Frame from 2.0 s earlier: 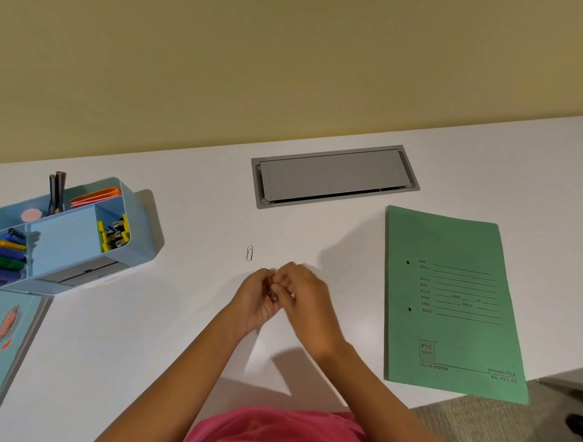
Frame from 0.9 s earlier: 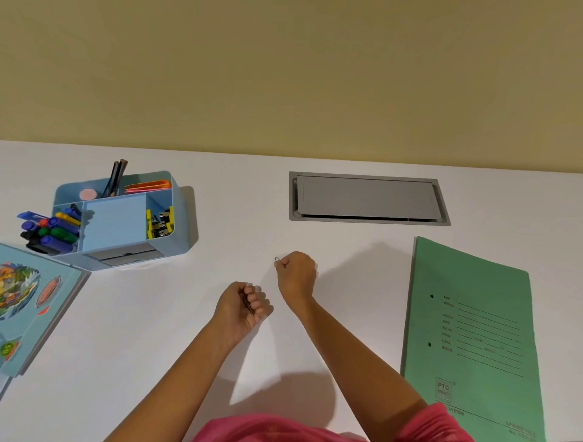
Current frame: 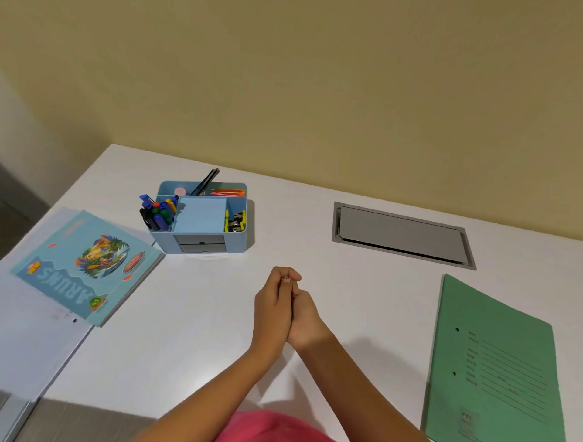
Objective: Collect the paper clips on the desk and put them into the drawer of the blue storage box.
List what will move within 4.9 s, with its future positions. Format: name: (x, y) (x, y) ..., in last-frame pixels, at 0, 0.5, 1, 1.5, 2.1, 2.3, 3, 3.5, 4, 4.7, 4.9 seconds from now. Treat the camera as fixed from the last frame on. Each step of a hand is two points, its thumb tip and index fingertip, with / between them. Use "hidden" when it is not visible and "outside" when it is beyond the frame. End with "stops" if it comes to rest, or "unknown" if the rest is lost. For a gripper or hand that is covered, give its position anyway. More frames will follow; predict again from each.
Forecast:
bunch of silver paper clips: (267, 307) (252, 310) (255, 324) (251, 323) (252, 323) (250, 322) (221, 270) (205, 259) (204, 251) hidden hidden
clear shallow plastic drawer: (203, 248) (203, 248) (203, 248) (203, 248) (203, 248) (206, 248) (195, 260) (194, 260) (199, 254) (208, 195) (208, 195)
left hand: (282, 282)/(300, 280) (204, 253)/(208, 257) (203, 242)/(206, 242) (194, 254)/(206, 252) (199, 264)/(194, 243) (201, 265)/(197, 242) (190, 290)/(195, 266) (184, 291)/(184, 277) (187, 269)/(200, 265) (146, 235)/(148, 232) (144, 228)/(156, 220)
right hand: (308, 319)/(313, 324) (253, 304)/(243, 293) (253, 327)/(254, 306) (249, 322)/(239, 307) (246, 320)/(239, 307) (246, 319)/(239, 307) (219, 250)/(213, 259) (219, 242)/(220, 248) (245, 280)/(235, 272) (257, 235)/(254, 235) (247, 208)/(246, 207)

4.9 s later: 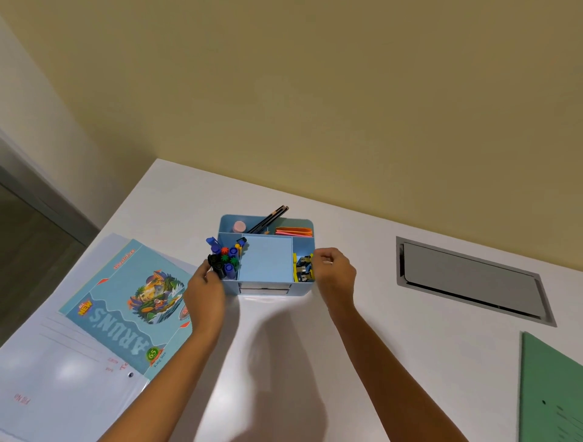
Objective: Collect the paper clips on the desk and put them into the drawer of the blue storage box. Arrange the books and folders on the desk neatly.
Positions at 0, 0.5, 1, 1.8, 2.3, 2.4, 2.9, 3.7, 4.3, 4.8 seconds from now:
blue storage box with stationery: (266, 257) (266, 257) (272, 222) (276, 201) stops
light blue ARUNS notebook: (139, 305) (139, 305) (139, 305) (139, 305) (139, 305) (139, 305) (148, 304) (317, 265) (362, 253) (360, 248)
left hand: (207, 273)/(217, 262) (217, 248)/(219, 258) (225, 210)/(229, 213) (229, 183)/(234, 190) (189, 287)/(177, 274) (178, 312)/(154, 306) (158, 333)/(117, 341) (277, 292)/(270, 265) (333, 261)/(331, 239) (337, 256)/(334, 242)
right hand: (319, 255)/(316, 252) (317, 244)/(318, 253) (322, 218)/(324, 225) (319, 193)/(322, 202) (245, 267)/(247, 258) (224, 282)/(228, 269) (203, 306)/(208, 298) (352, 320)/(357, 318) (384, 301)/(390, 296) (382, 293)/(393, 288)

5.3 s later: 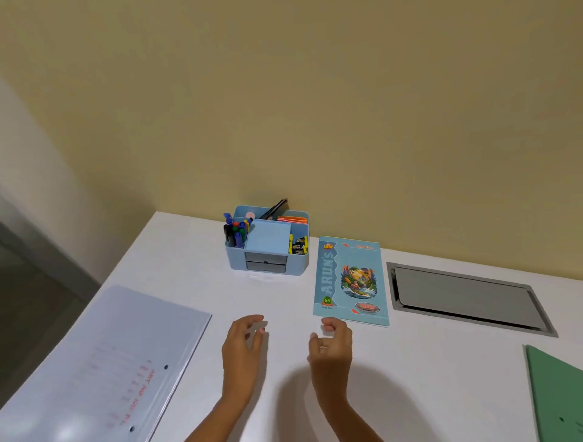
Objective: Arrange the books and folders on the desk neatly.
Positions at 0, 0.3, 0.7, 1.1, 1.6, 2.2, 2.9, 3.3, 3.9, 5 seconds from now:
white folders with red print: (109, 374) (109, 374) (109, 374) (137, 370) (183, 303) (323, 265) (367, 348) (360, 359) (330, 329) (482, 412)
green folder: (558, 399) (558, 399) (558, 399) (558, 399) (558, 399) (558, 399) (558, 399) outside (524, 434) outside
left hand: (260, 329)/(266, 321) (150, 389)/(150, 374) outside outside (50, 437)/(29, 433) (266, 343)/(280, 311) (381, 382)/(368, 356) (376, 389)/(365, 367) (334, 367)/(330, 348) outside
right hand: (316, 337)/(322, 322) (229, 376)/(221, 359) (184, 370)/(190, 327) (187, 347)/(206, 323) (258, 338)/(259, 329) (403, 403)/(405, 384) outside outside outside outside

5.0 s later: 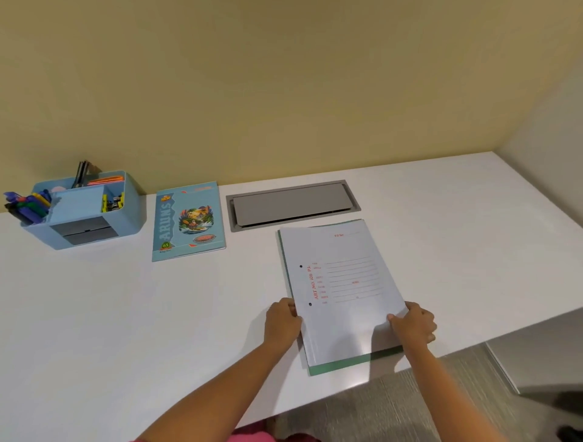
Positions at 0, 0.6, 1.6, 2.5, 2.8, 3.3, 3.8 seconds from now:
white folders with red print: (342, 287) (311, 267) (259, 256) (329, 205) (402, 201) stops
green folder: (351, 363) (315, 347) (255, 191) (303, 116) (384, 139) (377, 163) (377, 163)
left hand: (298, 319)/(297, 305) (265, 300)/(257, 289) (207, 295)/(191, 278) (291, 240)/(287, 230) (311, 278)/(293, 259) (311, 294)/(286, 269) (309, 295)/(285, 270)
right hand: (390, 316)/(406, 308) (352, 303)/(362, 292) (296, 294)/(309, 275) (353, 267)/(361, 253) (411, 254)/(416, 248) (415, 239)/(420, 239) (426, 236)/(429, 245)

